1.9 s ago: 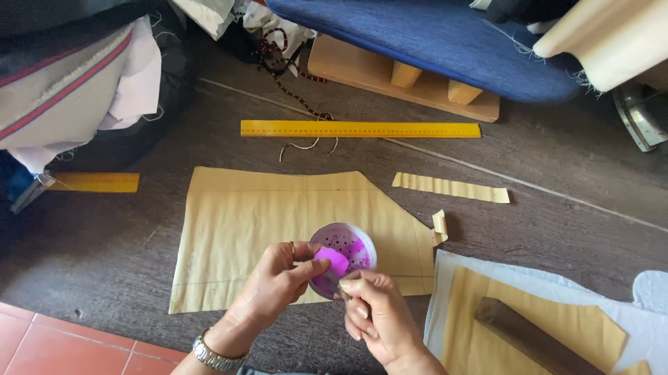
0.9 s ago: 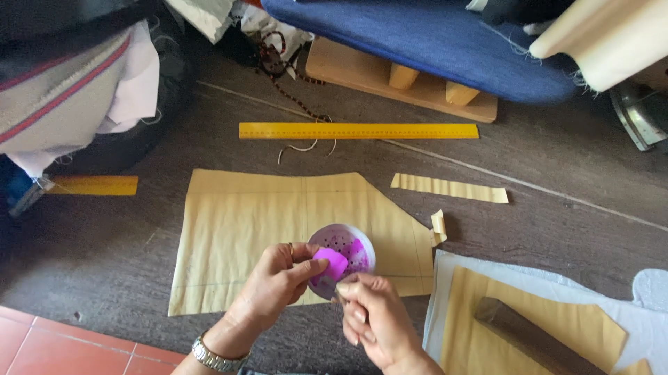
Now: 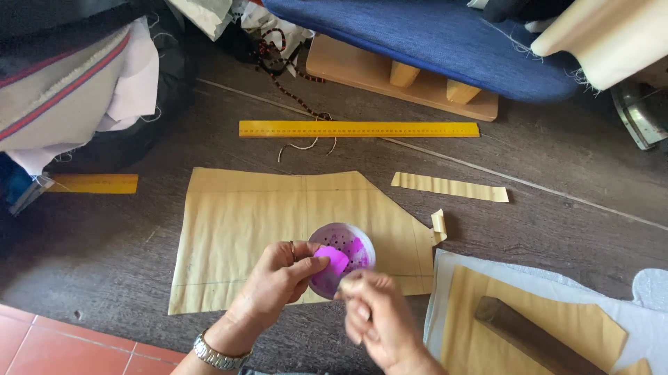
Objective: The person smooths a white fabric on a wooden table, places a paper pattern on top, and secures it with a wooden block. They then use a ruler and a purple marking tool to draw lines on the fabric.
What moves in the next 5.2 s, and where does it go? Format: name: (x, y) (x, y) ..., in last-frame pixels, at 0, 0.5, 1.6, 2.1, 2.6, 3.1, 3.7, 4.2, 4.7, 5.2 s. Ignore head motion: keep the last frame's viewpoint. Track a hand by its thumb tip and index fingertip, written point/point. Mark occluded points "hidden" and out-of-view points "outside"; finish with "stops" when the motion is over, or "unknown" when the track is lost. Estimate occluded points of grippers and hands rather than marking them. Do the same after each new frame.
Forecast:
purple tailor's chalk: (332, 260) (331, 261) (329, 264) (341, 264) (354, 285) (382, 249) (396, 299) (419, 324) (530, 269) (576, 282)
razor blade: (336, 285) (335, 279) (359, 253) (351, 255) (344, 258) (337, 260) stops
long yellow ruler: (359, 129) (359, 129) (359, 129) (359, 129) (359, 129) (359, 129) (358, 128) (363, 121) (381, 184) (547, 186)
left hand: (326, 258)/(329, 266) (326, 259)/(323, 270) (328, 257)/(335, 264) (335, 258)/(338, 229) (349, 276)/(364, 258) (352, 291)/(342, 225) (288, 136)/(287, 117) (303, 119)/(297, 117) (275, 233)/(271, 238) (586, 325)/(582, 317)
right hand: (344, 286)/(341, 296) (347, 282)/(344, 291) (369, 255)/(366, 275) (373, 269)/(368, 234) (359, 285)/(359, 275) (385, 256)/(381, 241) (399, 303)/(399, 297) (424, 333)/(421, 325) (539, 283)/(534, 269) (587, 292)/(578, 283)

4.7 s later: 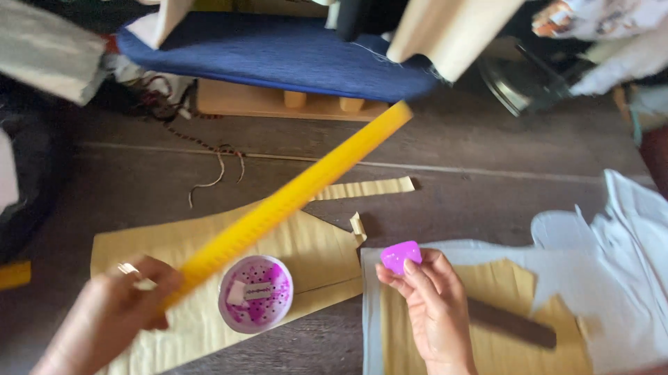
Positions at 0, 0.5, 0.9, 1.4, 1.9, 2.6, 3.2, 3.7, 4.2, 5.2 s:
purple tailor's chalk: (401, 256) (444, 255) (480, 239) (466, 269) (482, 297) (474, 302) (480, 297) (471, 251) (420, 277) (409, 254)
razor blade: (258, 291) (258, 291) (258, 291) (258, 291) (258, 291) (258, 291) (223, 267) (226, 273) stops
long yellow ruler: (269, 213) (406, 185) (408, 175) (388, 205) (412, 212) (406, 216) (405, 215) (387, 283) (420, 359) (406, 355)
tan paper pattern with curled tab: (214, 285) (214, 285) (214, 285) (214, 285) (214, 285) (215, 277) (177, 276) stops
round tin with perforated, purple-stained top: (256, 295) (256, 295) (256, 295) (256, 295) (256, 295) (256, 295) (219, 267) (227, 273) stops
left hand: (177, 286)/(175, 291) (464, 287)/(461, 281) (346, 340)/(347, 336) (165, 239)/(163, 229) (172, 235)/(166, 228) (182, 239)/(170, 221) (126, 226)/(123, 218) (219, 373)/(207, 360) outside outside
right hand: (408, 267)/(405, 255) (452, 261)/(447, 255) (490, 247)/(490, 235) (472, 274)/(469, 264) (487, 304)/(490, 296) (480, 308)/(484, 300) (485, 302)/(487, 291) (476, 254)/(470, 251) (424, 278)/(418, 274) (413, 254)/(410, 247)

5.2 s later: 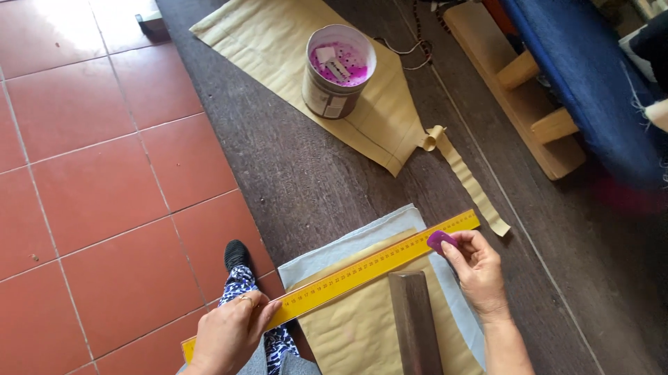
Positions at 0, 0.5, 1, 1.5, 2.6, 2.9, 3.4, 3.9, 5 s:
purple tailor's chalk: (441, 243) (433, 245) (436, 245) (434, 241) (427, 222) (435, 230) (436, 232) (435, 232) (284, 280)
left hand: (276, 305)/(266, 314) (278, 302)/(268, 311) (279, 303)/(270, 309) (324, 333)/(333, 291) (320, 330)/(326, 309) (303, 316)/(317, 296) (273, 315)/(293, 300) (276, 321)/(293, 300) (331, 326)/(330, 307)
right hand: (445, 246)/(449, 241) (435, 250)/(438, 245) (436, 249)/(440, 244) (436, 245)/(440, 241) (422, 225)/(419, 219) (435, 231)/(432, 224) (436, 233)/(436, 227) (435, 233)/(434, 227) (286, 280)/(283, 278)

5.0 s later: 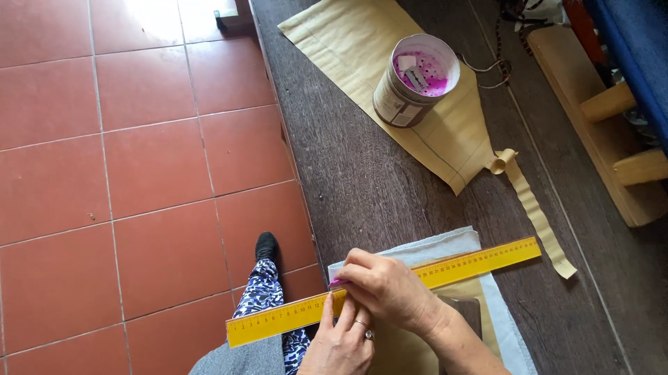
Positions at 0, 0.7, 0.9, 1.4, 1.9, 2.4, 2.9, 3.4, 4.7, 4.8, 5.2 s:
purple tailor's chalk: (338, 282) (335, 288) (333, 288) (344, 284) (343, 284) (356, 280) (354, 282) (378, 274) (395, 270) stops
left hand: (370, 339)/(371, 319) (368, 342)/(375, 315) (367, 341)/(376, 313) (372, 346)/(372, 322) (371, 344)/(372, 321) (373, 343)/(373, 317) (380, 334)/(381, 307) (383, 331)/(381, 311) (393, 327)/(390, 302) stops
right hand: (341, 283)/(337, 281) (336, 287)/(338, 286) (334, 286)/(339, 286) (348, 284)/(346, 281) (346, 284)/(347, 284) (359, 281)/(356, 277) (357, 280)/(358, 279) (379, 276)/(380, 271) (397, 274)/(396, 269) stops

